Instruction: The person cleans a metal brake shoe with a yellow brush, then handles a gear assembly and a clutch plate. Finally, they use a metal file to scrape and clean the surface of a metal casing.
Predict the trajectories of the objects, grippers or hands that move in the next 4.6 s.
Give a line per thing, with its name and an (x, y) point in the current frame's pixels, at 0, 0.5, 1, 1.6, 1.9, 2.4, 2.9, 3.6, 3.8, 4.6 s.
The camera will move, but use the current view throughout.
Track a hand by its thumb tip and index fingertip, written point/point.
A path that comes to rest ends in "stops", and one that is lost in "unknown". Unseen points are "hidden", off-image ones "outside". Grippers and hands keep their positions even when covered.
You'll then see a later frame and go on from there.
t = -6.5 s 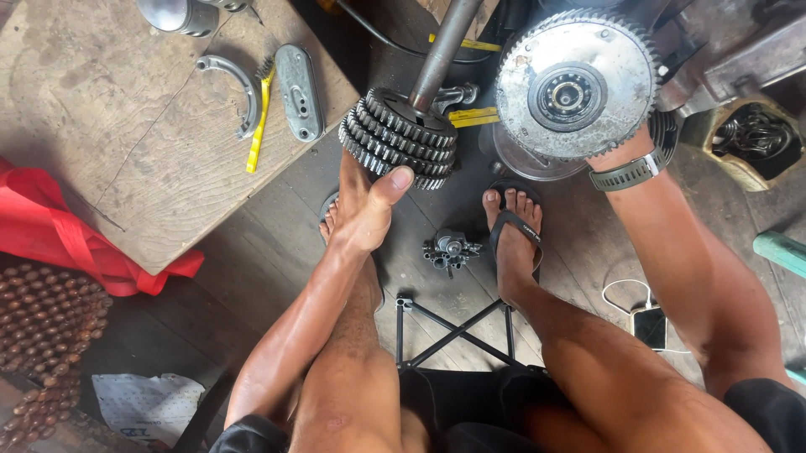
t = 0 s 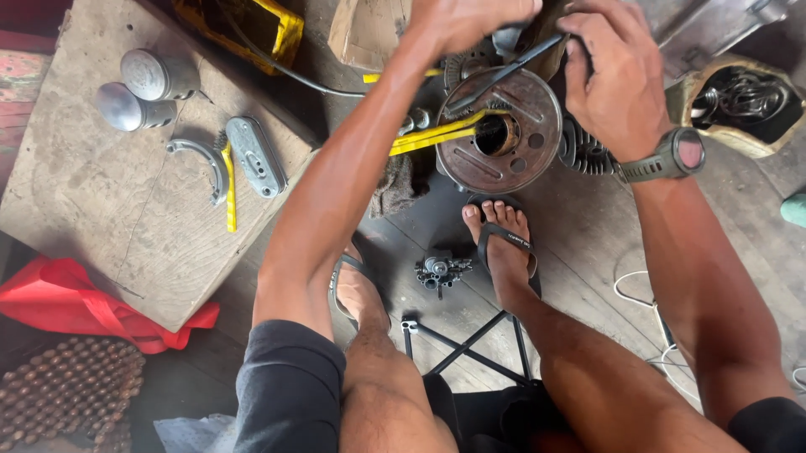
stacked gear cluster on a shaft: hidden hidden hidden (454, 9) (460, 5) (397, 21) stops
dark gray hand brush: (506, 72) (492, 85) (500, 80) (497, 74) (504, 80) (502, 84) (433, 194) (393, 246) (353, 243) outside
oval gray metal casing: (256, 156) (256, 156) (256, 156) (256, 156) (256, 156) (256, 156) (256, 156) (255, 159) (245, 186) outside
right hand: (580, 45)/(564, 28) (541, 62)/(519, 54) (536, 61)/(528, 59) (543, 60)/(532, 49) (552, 70)/(542, 58) (535, 96)/(529, 82) (459, 201)/(463, 192) (431, 272)/(439, 246) (403, 277)/(408, 246) outside

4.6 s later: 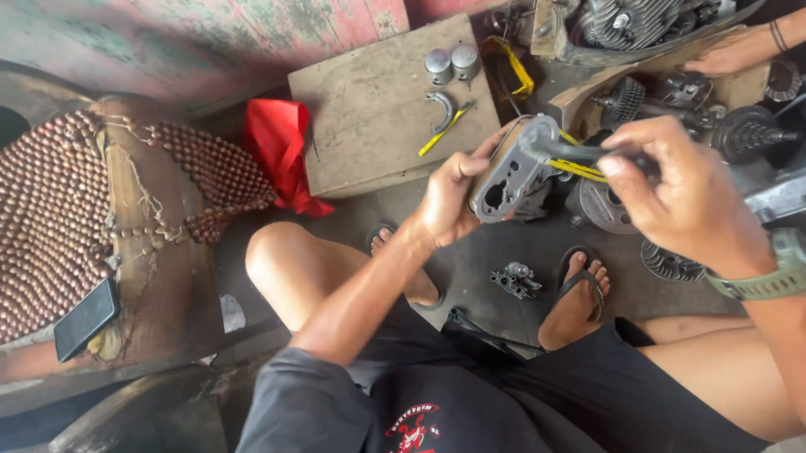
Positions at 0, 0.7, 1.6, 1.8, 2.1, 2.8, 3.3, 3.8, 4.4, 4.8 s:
dark gray hand brush: (582, 154) (499, 198) (546, 186) (536, 201) (530, 201) (570, 192) (570, 198) (558, 205) (570, 191) (581, 176)
oval gray metal casing: (514, 169) (464, 192) (500, 193) (499, 191) (500, 203) (536, 202) (542, 198) (539, 197) (538, 202) (528, 198)
left hand: (487, 163)/(523, 124) (446, 176)/(466, 148) (486, 177)/(504, 143) (485, 177)/(504, 143) (484, 185)/(504, 151) (524, 173)/(550, 150) (530, 170)/(557, 148) (525, 168)/(554, 148) (525, 177)/(554, 152) (515, 178)/(542, 147)
right hand: (607, 168)/(614, 145) (520, 203)/(521, 188) (556, 194)/(559, 176) (546, 206)/(551, 189) (544, 209)/(549, 194) (578, 207)/(587, 192) (582, 210)/(591, 193) (576, 214)/(573, 197) (579, 205)/(582, 191) (587, 192)/(596, 184)

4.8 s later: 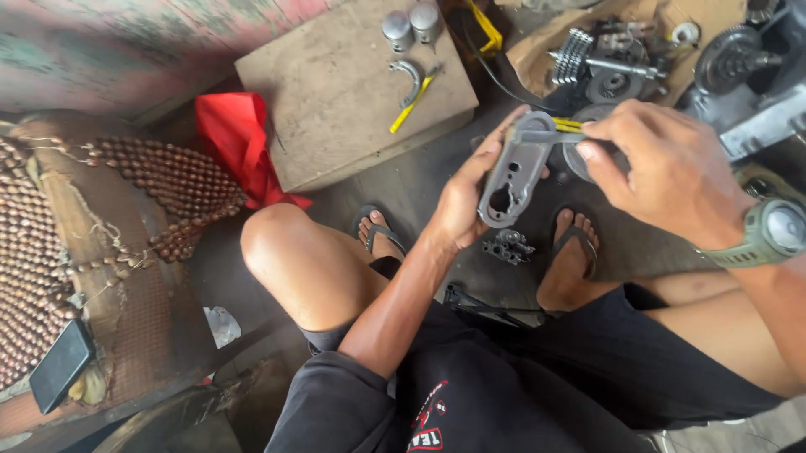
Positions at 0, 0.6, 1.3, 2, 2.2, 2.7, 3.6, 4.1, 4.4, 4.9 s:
dark gray hand brush: (570, 137) (527, 192) (512, 159) (572, 145) (571, 143) (568, 134) (553, 164) (569, 159) (567, 172) (565, 170)
oval gray metal casing: (516, 169) (501, 165) (482, 166) (520, 161) (522, 163) (519, 166) (515, 168) (524, 168) stops
left hand: (500, 149)/(524, 110) (480, 139)/(506, 109) (459, 149)/(481, 119) (497, 140)/(511, 125) (500, 140)/(516, 128) (499, 146)/(513, 128) (494, 143)/(514, 127) (504, 146)/(519, 122) (509, 144)/(526, 107) (507, 145)/(531, 109)
right hand: (579, 153)/(588, 144) (542, 190)/(549, 184) (533, 165)/(532, 156) (586, 155)/(586, 136) unknown

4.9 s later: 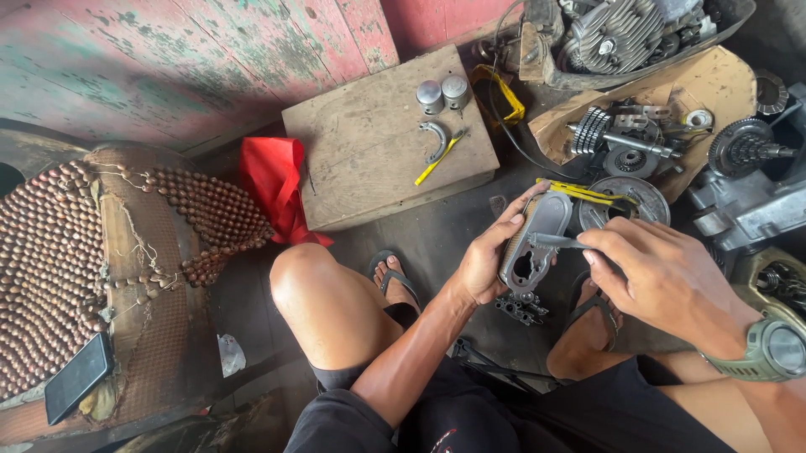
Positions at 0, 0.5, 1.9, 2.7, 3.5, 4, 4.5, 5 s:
dark gray hand brush: (577, 244) (592, 232) (568, 249) (573, 245) (582, 235) (584, 228) (578, 246) (601, 241)
oval gray metal casing: (536, 242) (535, 249) (529, 245) (532, 247) (532, 248) (531, 249) (536, 249) (549, 255)
left hand: (522, 216)/(547, 184) (523, 217)/(554, 196) (513, 207)/(548, 192) (515, 210)/(549, 194) (513, 211)/(548, 195) (515, 212)/(550, 196) (522, 213)/(555, 199) (537, 217)/(572, 204)
right hand: (595, 252)/(587, 240) (609, 240)/(608, 234) (580, 260)/(588, 257) (585, 253)/(598, 259) (594, 241)/(602, 248) (597, 236)/(603, 241) (596, 249)/(599, 258) (619, 243)/(623, 254)

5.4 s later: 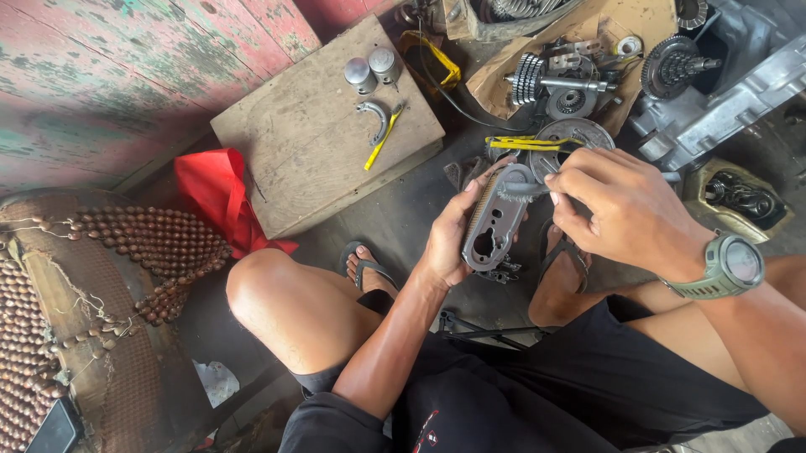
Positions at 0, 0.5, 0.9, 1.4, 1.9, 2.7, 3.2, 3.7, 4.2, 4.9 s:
dark gray hand brush: (543, 189) (527, 206) (525, 213) (533, 196) (527, 206) (516, 218) (517, 214) (527, 200) (511, 225) (512, 219)
left hand: (476, 181)/(512, 159) (473, 179)/(507, 160) (477, 182)/(511, 163) (474, 183)/(509, 163) (472, 185)/(504, 166) (469, 183)/(501, 162) (470, 184)/(502, 163) (470, 185)/(503, 163) (467, 183)/(499, 162) (465, 185)/(494, 164)
right hand: (556, 192)/(560, 199) (545, 207)/(552, 213) (541, 209)/(554, 217) (549, 198)/(551, 204) (540, 210)/(544, 215) (532, 217)/(540, 226) (534, 210)/(542, 218) (540, 204)/(549, 213) (525, 223)/(530, 227) (524, 226)/(531, 230)

